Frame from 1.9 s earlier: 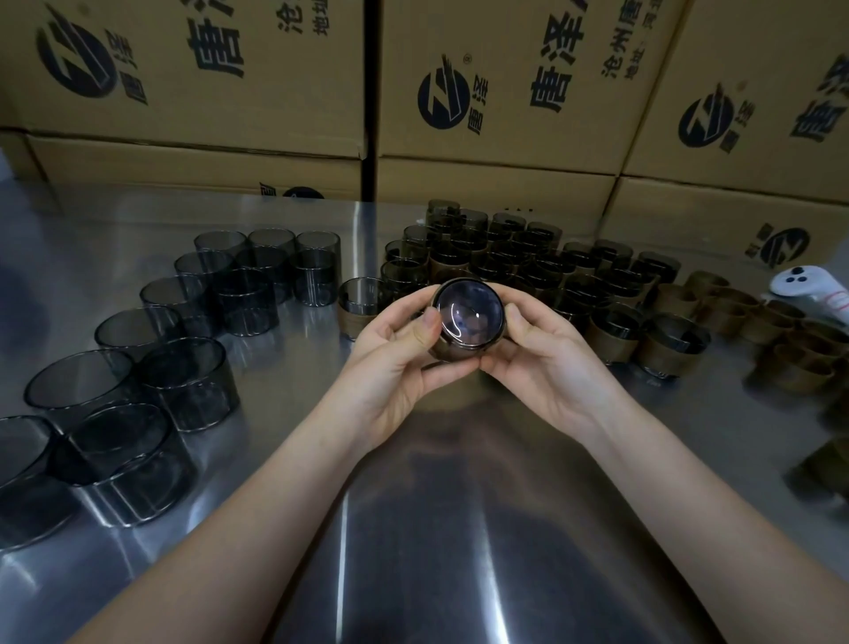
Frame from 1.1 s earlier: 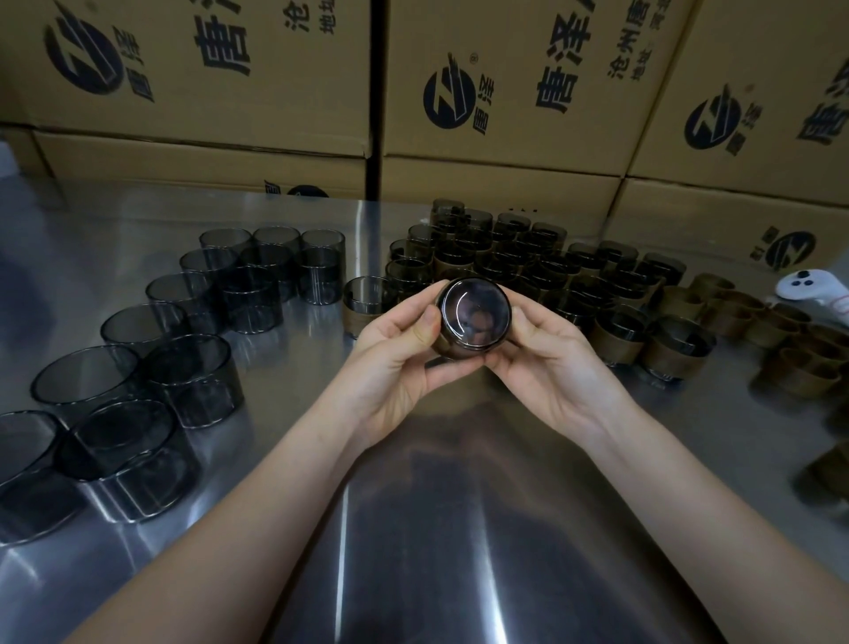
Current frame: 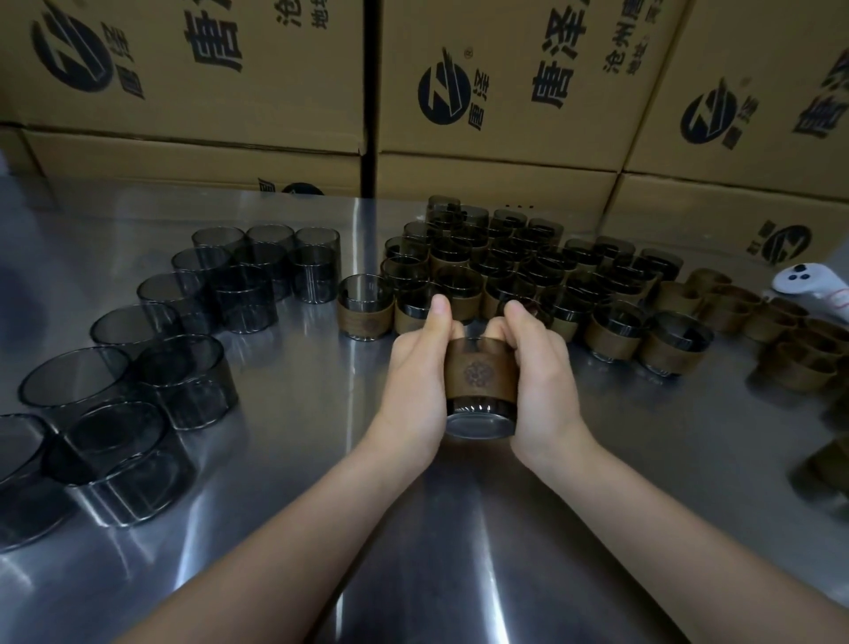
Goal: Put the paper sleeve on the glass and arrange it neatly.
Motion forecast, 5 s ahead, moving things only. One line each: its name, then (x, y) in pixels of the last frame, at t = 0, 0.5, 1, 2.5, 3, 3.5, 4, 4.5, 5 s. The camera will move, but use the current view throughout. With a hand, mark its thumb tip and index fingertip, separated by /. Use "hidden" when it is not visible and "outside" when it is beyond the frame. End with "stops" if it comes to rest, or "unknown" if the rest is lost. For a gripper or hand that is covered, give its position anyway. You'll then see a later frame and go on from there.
smoky glass with brown paper sleeve: (480, 388) (476, 378) (485, 362) (474, 331) stops
smoky glass cup: (243, 297) (243, 297) (243, 297) hidden hidden hidden (385, 332) (391, 335) (445, 347)
brown paper sleeve: (830, 466) (830, 466) (830, 466) (830, 466) (830, 466) (761, 421) (701, 383) (716, 387) (716, 387)
left hand: (442, 295)/(473, 361) (433, 292)/(475, 347) (375, 304)/(399, 314) (364, 329)/(324, 313) unknown
right hand: (502, 302)/(492, 370) (477, 323)/(484, 371) (478, 338)/(492, 366) (587, 285)/(568, 280) unknown

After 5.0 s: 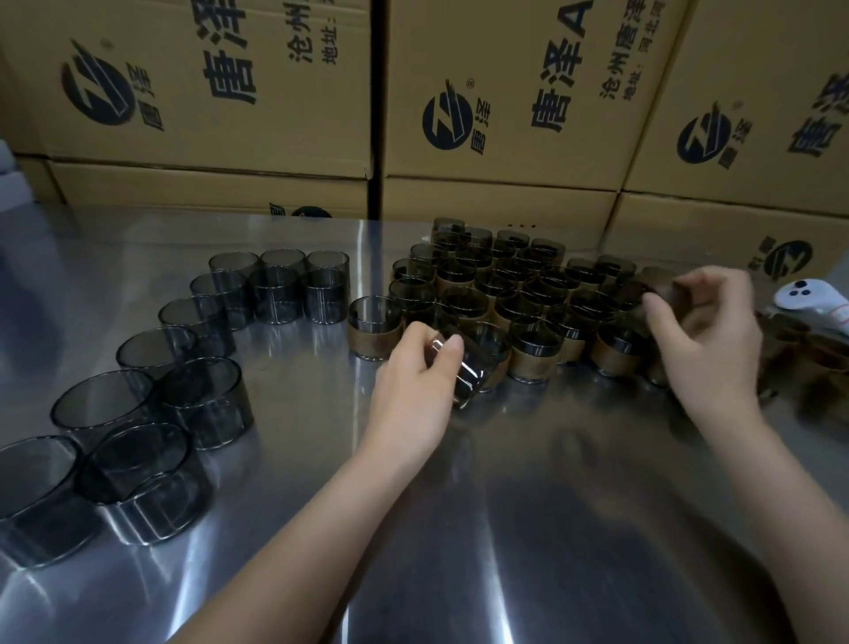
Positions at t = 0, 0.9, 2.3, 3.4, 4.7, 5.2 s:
smoky glass cup: (455, 369) (489, 386) (484, 368) (486, 362) (485, 359) (491, 357)
brown paper sleeve: (659, 300) (542, 340) (481, 358) (486, 354) hidden hidden
left hand: (451, 334)/(444, 362) (459, 354)/(488, 363) (494, 376)/(486, 340) (493, 380)/(491, 338) (465, 344)/(484, 340) (477, 333)/(477, 321)
right hand: (650, 296)/(679, 278) (543, 332)/(529, 294) (489, 374)/(476, 330) (509, 356)/(491, 327) (515, 360)/(487, 339) (519, 362)/(488, 335)

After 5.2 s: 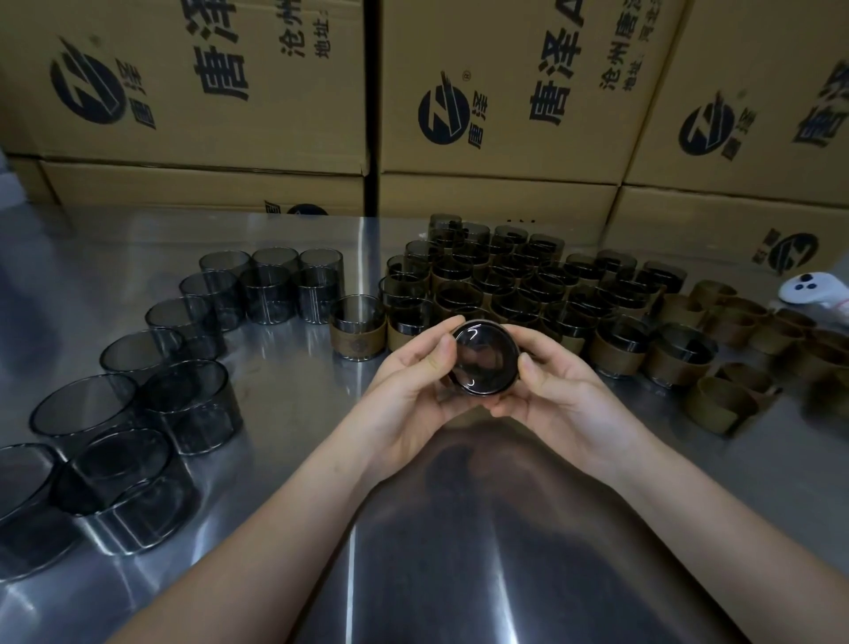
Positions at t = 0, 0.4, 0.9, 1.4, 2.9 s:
smoky glass cup: (482, 359) (477, 379) (495, 416) (493, 425) (475, 383)
brown paper sleeve: hidden hidden (495, 392) (493, 401) (469, 397)
left hand: (467, 333)/(471, 320) (459, 355)/(482, 337) (485, 327)/(507, 381) (460, 338)/(491, 383) (477, 408)/(464, 344)
right hand: (513, 362)/(482, 334) (510, 340)/(477, 339) (520, 341)/(500, 372) (506, 334)/(498, 375) (485, 380)/(468, 354)

